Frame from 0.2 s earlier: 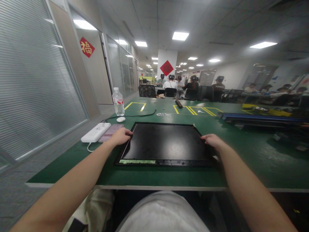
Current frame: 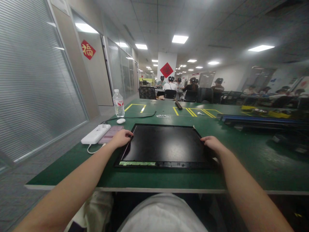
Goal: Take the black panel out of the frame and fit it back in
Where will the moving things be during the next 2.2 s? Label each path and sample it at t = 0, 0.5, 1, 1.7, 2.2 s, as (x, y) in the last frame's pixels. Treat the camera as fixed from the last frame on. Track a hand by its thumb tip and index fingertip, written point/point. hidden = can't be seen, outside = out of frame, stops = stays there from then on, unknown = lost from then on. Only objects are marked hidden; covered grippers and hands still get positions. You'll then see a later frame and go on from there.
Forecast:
left hand: (129, 138)/(133, 137) (130, 137)/(132, 138) (131, 135)/(133, 132) (136, 133)/(134, 128) (136, 132)/(136, 131)

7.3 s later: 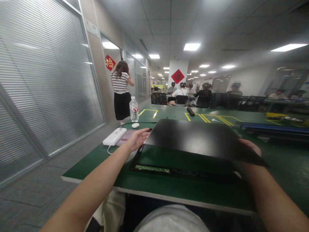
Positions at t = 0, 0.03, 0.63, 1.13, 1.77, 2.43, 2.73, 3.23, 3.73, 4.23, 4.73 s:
black flat panel: (194, 138) (194, 138) (182, 140) (177, 140) (177, 142) (176, 146) stops
left hand: (147, 130)/(150, 129) (147, 130)/(150, 129) (144, 131)/(149, 128) (144, 131)/(147, 125) (147, 134)/(149, 128) (152, 138)/(152, 135) stops
right hand: (237, 142)/(237, 139) (237, 142)/(237, 139) (220, 144)/(221, 143) (217, 146)/(211, 144) (224, 141)/(219, 138) (222, 142)/(219, 141) (220, 144)/(218, 142) (220, 145)/(219, 142) (221, 147)/(221, 141) stops

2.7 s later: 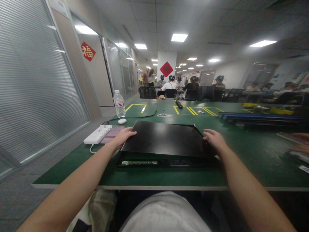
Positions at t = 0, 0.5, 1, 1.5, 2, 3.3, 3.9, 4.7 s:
left hand: (139, 134)/(139, 131) (140, 134)/(140, 131) (139, 134)/(140, 130) (138, 134)/(140, 128) (139, 134)/(140, 130) (138, 139)/(135, 137) (139, 141)/(139, 132) (132, 161)/(144, 141)

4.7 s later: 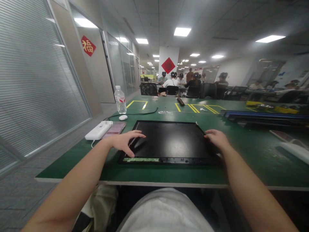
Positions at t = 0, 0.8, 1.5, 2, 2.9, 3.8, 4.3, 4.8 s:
left hand: (133, 158)/(145, 137) (133, 155)/(146, 138) (134, 135)/(137, 134) (133, 135)/(138, 132) (132, 135)/(135, 129) (132, 134)/(131, 132) (134, 131)/(137, 130) (139, 131)/(135, 122)
right hand: (207, 136)/(205, 133) (208, 137)/(205, 134) (208, 138)/(204, 136) (208, 141)/(203, 137) (209, 143)/(204, 140) (208, 141)/(205, 139) (209, 140)/(206, 136) (207, 136)/(207, 133)

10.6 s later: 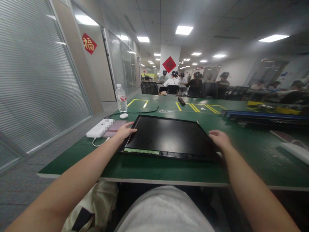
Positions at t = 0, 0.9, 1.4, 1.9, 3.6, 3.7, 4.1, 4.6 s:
black flat panel: (169, 135) (169, 136) (169, 133) (169, 129) hidden (218, 123) (219, 125) (215, 124)
left hand: (139, 131)/(135, 122) (141, 131)/(140, 125) (140, 128)/(140, 121) (140, 125)/(140, 114) (135, 134)/(138, 129) stops

